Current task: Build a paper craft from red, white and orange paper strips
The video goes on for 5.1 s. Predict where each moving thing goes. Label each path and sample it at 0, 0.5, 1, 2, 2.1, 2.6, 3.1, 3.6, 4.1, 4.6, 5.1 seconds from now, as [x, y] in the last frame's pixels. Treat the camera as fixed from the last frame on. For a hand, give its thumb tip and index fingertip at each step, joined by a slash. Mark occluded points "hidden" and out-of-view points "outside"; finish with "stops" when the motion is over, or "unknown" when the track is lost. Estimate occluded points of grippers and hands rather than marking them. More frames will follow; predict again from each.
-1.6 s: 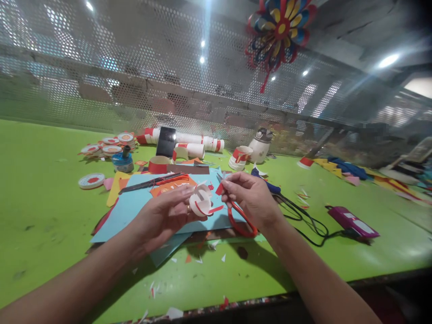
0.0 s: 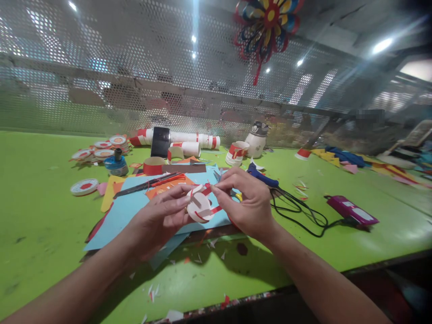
right hand: [216, 188]/[218, 198] [213, 192]/[214, 193] [210, 194]/[210, 196] [214, 195]/[210, 201] [212, 195]/[210, 200] [212, 196]/[209, 200] [209, 196]/[208, 199] [217, 191]/[217, 195] [214, 194]/[217, 196] [214, 194]/[219, 196] [212, 195]/[215, 196]

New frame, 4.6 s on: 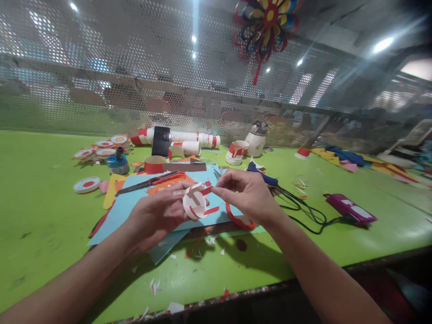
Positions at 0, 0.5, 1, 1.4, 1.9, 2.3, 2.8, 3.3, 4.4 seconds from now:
left hand: [188, 193]/[199, 186] [189, 192]/[200, 187] [189, 193]/[199, 188] [186, 192]/[197, 186] [183, 188]/[197, 184] [183, 190]/[196, 185] [183, 190]/[198, 185] [183, 189]/[198, 185] [177, 189]/[192, 185]

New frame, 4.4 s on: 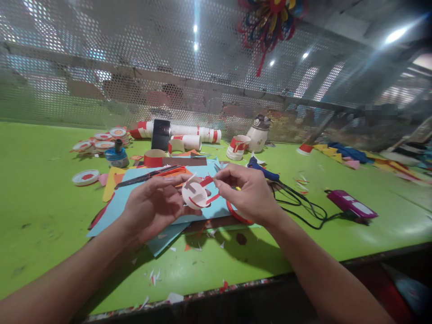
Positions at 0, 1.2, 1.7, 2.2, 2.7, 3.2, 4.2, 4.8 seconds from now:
white paper cup base with red-tipped strips: [196, 193] [190, 203] [190, 203] [189, 203] [186, 203] [186, 205] [187, 210] [185, 226]
left hand: [176, 181]/[192, 178] [199, 194]/[197, 192] [199, 197]/[196, 193] [199, 197]/[196, 195] [197, 192]/[195, 191] [196, 197]/[198, 191] [196, 202]/[200, 190] [198, 226]/[214, 207]
right hand: [216, 183]/[216, 189] [206, 194]/[205, 198] [208, 195]/[204, 199] [209, 194]/[206, 199] [218, 182]/[219, 189] [194, 194]/[196, 201] [197, 204]/[203, 208] [194, 218]/[192, 215]

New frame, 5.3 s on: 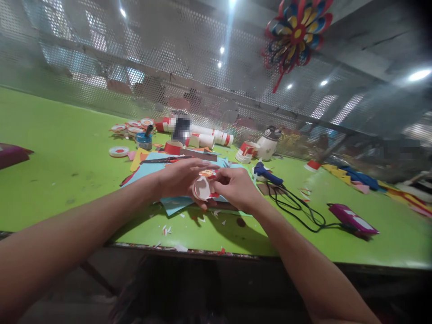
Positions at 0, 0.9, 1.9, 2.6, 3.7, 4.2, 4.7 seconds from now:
left hand: [210, 165]/[224, 172] [217, 177]/[212, 178] [219, 175]/[214, 172] [220, 173]/[213, 167] [212, 189]/[215, 180] [212, 182]/[215, 180] unknown
right hand: [215, 183]/[214, 187] [213, 177]/[214, 182] [216, 173]/[218, 173] [217, 170]/[220, 174] [207, 184]/[203, 180] [209, 175]/[205, 178] [209, 173]/[210, 181]

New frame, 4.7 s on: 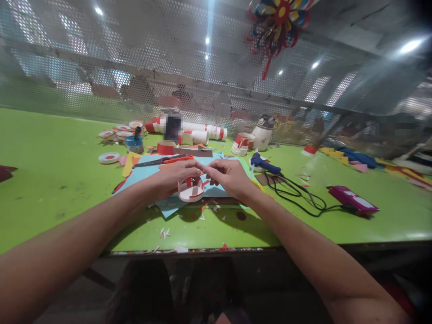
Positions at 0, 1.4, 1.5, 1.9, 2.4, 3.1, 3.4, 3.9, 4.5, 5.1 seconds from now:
white paper cup base with red-tipped strips: [191, 188] [200, 176] [200, 177] [202, 179] [202, 181] [201, 181] [200, 183] [197, 191] [200, 183] [201, 173]
right hand: [203, 169]/[205, 178] [205, 170]/[206, 167] [203, 171]/[206, 170] [204, 166]/[209, 173] [207, 168]/[211, 170] [209, 170]/[211, 169] [209, 165]/[209, 166] [201, 184]/[198, 181] [210, 177]/[212, 180] [211, 174]/[213, 178]

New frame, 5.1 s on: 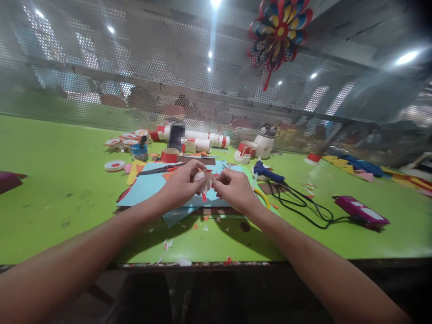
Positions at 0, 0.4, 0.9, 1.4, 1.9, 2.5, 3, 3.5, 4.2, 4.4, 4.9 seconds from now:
white paper cup base with red-tipped strips: [205, 182] [205, 189] [208, 191] [206, 191] [203, 194] [205, 190] [204, 192] [206, 195] [208, 195] [207, 196] [204, 190]
left hand: [208, 178]/[207, 172] [208, 179]/[209, 181] [212, 181]/[211, 181] [214, 181]/[207, 177] [213, 186]/[209, 177] [209, 185]/[207, 179] [206, 182]/[205, 182] [210, 185]/[208, 186] [214, 186]/[210, 177] [214, 185]/[210, 177] [209, 182]/[206, 176]
right hand: [214, 183]/[217, 187] [208, 178]/[212, 184] [214, 176]/[217, 179] [213, 176]/[215, 178] [213, 178]/[211, 178] [210, 184]/[212, 182] [209, 185]/[208, 182] [209, 180]/[214, 185] [212, 183]/[216, 182] [212, 183]/[214, 179] [214, 175]/[212, 175]

